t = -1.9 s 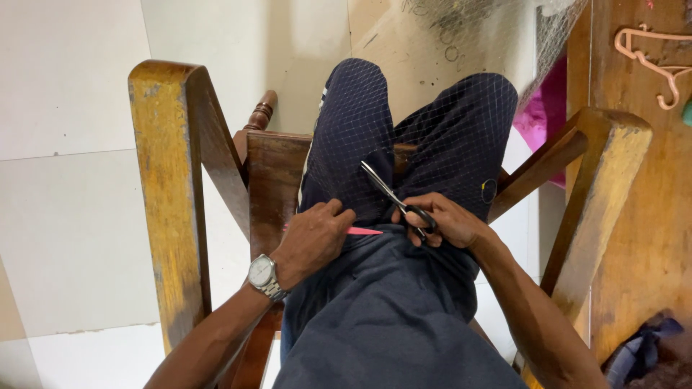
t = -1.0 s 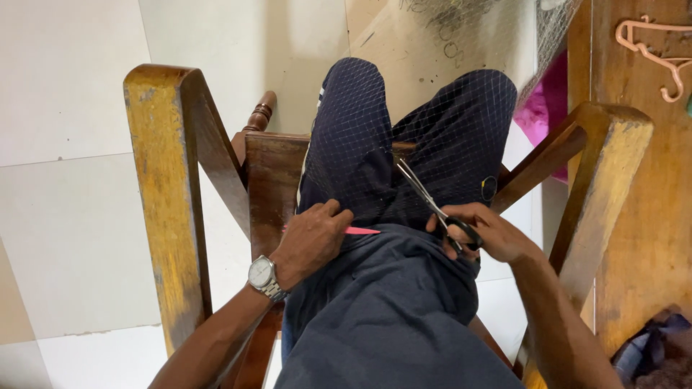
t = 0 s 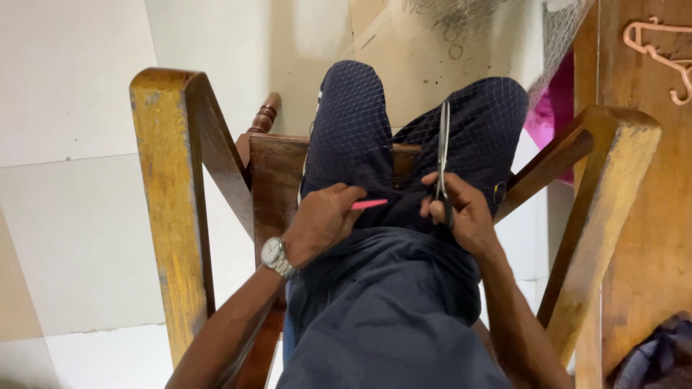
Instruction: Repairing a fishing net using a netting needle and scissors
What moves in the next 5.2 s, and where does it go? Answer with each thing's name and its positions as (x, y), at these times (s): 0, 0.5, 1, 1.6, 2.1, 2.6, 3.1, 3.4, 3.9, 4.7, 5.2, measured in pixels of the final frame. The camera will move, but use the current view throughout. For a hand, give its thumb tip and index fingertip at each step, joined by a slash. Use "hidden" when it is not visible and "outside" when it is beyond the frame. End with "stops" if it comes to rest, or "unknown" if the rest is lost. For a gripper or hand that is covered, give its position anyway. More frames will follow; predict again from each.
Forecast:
black-handled scissors: (441, 178) (437, 200) (443, 210) (419, 199) (408, 193) (511, 200) (624, 205) (628, 195) stops
pink netting needle: (359, 204) (387, 148) (404, 135) (406, 137) (407, 142) (382, 110) (323, 195) (360, 246) (401, 238) (494, 241) (371, 326)
fine mesh fishing net: (438, 128) (452, 124) (450, 122) (451, 118) (451, 117) (463, 112) (468, 117) (452, 114) (464, 120) (450, 118) (444, 118)
left hand: (360, 209)/(364, 200) (381, 157)/(373, 157) (394, 138)/(384, 141) (394, 146)/(393, 147) (397, 149)/(394, 150) (395, 123)/(399, 119) (347, 200)/(366, 196) (374, 251)/(401, 237) (426, 238)/(442, 200) (344, 160)/(343, 158) (354, 184)/(349, 179)
right hand: (428, 205)/(425, 178) (424, 227)/(421, 202) (429, 244)/(428, 217) (427, 231)/(426, 202) (413, 219)/(413, 189) (498, 234)/(513, 200) (604, 227)/(637, 215) (604, 225)/(637, 199) (411, 243)/(405, 235) (493, 239)/(464, 240) (373, 323)/(380, 312)

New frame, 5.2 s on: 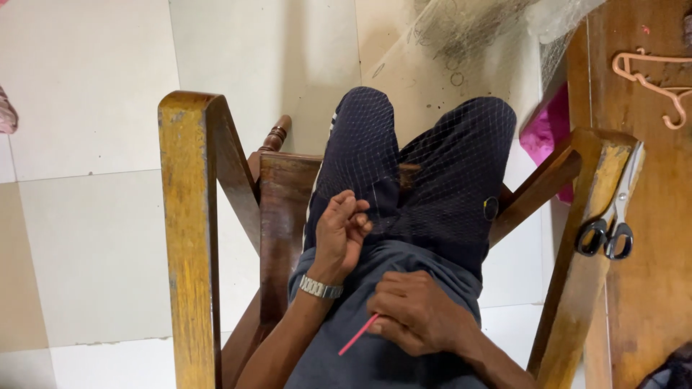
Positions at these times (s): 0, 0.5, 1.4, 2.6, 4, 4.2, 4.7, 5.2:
pink netting needle: (365, 328) (304, 338) (321, 325) (379, 186) (425, 191) (404, 169) (384, 209) (382, 189)
fine mesh fishing net: (438, 138) (433, 139) (420, 140) (425, 135) stops
left hand: (354, 199)/(350, 194) (356, 201)/(369, 196) (357, 207)/(357, 205) (369, 205)/(369, 206) stops
right hand: (367, 324)/(375, 316) (326, 332)/(329, 329) (335, 321)/(335, 316) (382, 186)/(383, 181) (432, 197)/(427, 188) (402, 183)/(407, 167) (387, 193)/(387, 191) (381, 186)/(384, 173)

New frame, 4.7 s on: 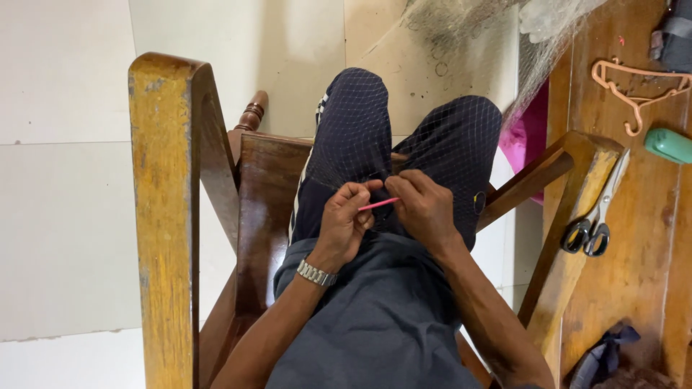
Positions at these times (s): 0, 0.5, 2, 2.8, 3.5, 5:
pink netting needle: (384, 202) (383, 181) (401, 167) (387, 171) (358, 179) (312, 301)
left hand: (368, 192)/(367, 194) (367, 196)/(365, 196) (376, 178)/(370, 180) (364, 189)/(359, 189) (363, 196)/(358, 196) (366, 182)/(358, 183)
right hand: (388, 186)/(387, 183) (381, 177)/(387, 164) (406, 176)/(406, 170) (396, 166)/(394, 164) (365, 171)/(360, 171) (325, 279)/(310, 281)

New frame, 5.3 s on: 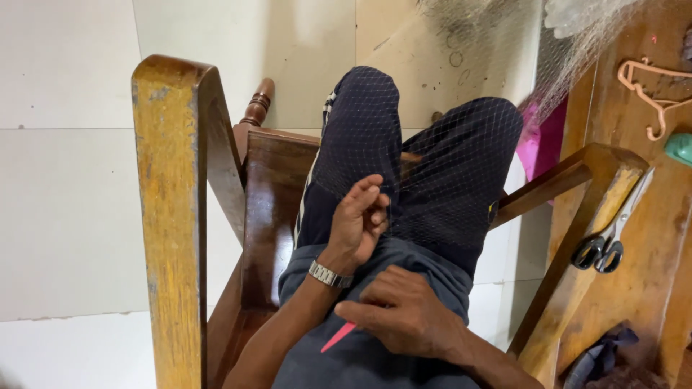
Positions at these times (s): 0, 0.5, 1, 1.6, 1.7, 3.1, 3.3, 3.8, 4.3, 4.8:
pink netting needle: (344, 332) (340, 332) (338, 332) (299, 351) (295, 350) (236, 301) (208, 274) (208, 282) (387, 118) (407, 207)
left hand: (377, 190)/(379, 181) (364, 199)/(366, 185) (376, 201)/(368, 192) (378, 204)/(363, 193) (377, 205)/(362, 194) (378, 201)/(381, 198) (381, 204)/(380, 197) (385, 198)/(381, 195) (379, 198)/(377, 200) (379, 199)/(379, 201)
right hand: (352, 313)/(340, 309) (349, 314)/(336, 310) (347, 314)/(338, 308) (317, 327)/(299, 322) (314, 327)/(296, 322) (254, 286)/(256, 279) (251, 274)/(235, 258) (249, 286)/(243, 277) (405, 113)/(410, 115) (419, 213)/(419, 204)

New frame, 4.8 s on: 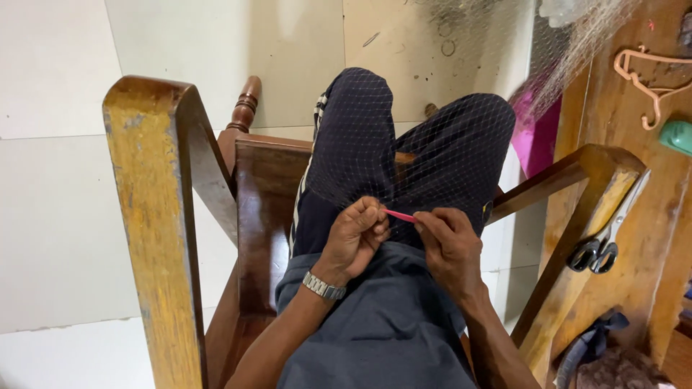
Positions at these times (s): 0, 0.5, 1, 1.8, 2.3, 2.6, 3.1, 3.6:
pink netting needle: (405, 217) (401, 209) (370, 196) (374, 157) outside outside outside (221, 332)
fine mesh fishing net: (436, 124) (435, 126) (436, 125) (439, 120) (445, 135) stops
left hand: (376, 209)/(376, 210) (380, 208)/(377, 209) (381, 207)/(380, 208) (382, 206)/(380, 204) (380, 225)/(376, 225) (378, 232)/(371, 230) (377, 231)/(373, 229) (372, 224)/(374, 222)
right hand: (417, 223)/(417, 214) (417, 214)/(413, 206) (394, 203)/(386, 193) (377, 161)/(372, 164) (340, 388)/(309, 383) (305, 384)/(274, 381) (292, 388)/(269, 377) (264, 326)/(243, 320)

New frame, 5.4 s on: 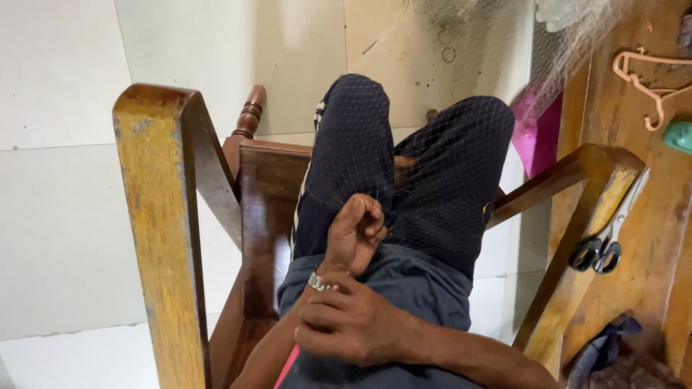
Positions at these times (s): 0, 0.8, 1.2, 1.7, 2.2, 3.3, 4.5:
pink netting needle: (291, 361) (339, 384) (360, 366) (445, 252) (414, 305) (440, 286) (454, 272)
fine mesh fishing net: (435, 129) (449, 144) (461, 146) (469, 149) (475, 150) (454, 148) (451, 149)
left hand: (358, 202)/(367, 213) (366, 203)/(367, 202) (376, 206)/(373, 197) (385, 214)/(379, 200) (389, 242)/(379, 223) (372, 233)/(359, 226) (365, 228)/(353, 224)
right hand: (300, 324)/(301, 333) (355, 369)/(351, 370) (374, 354)/(371, 352) (442, 261)/(447, 260) (422, 314)/(429, 319) (442, 295)/(440, 292) (462, 281)/(470, 289)

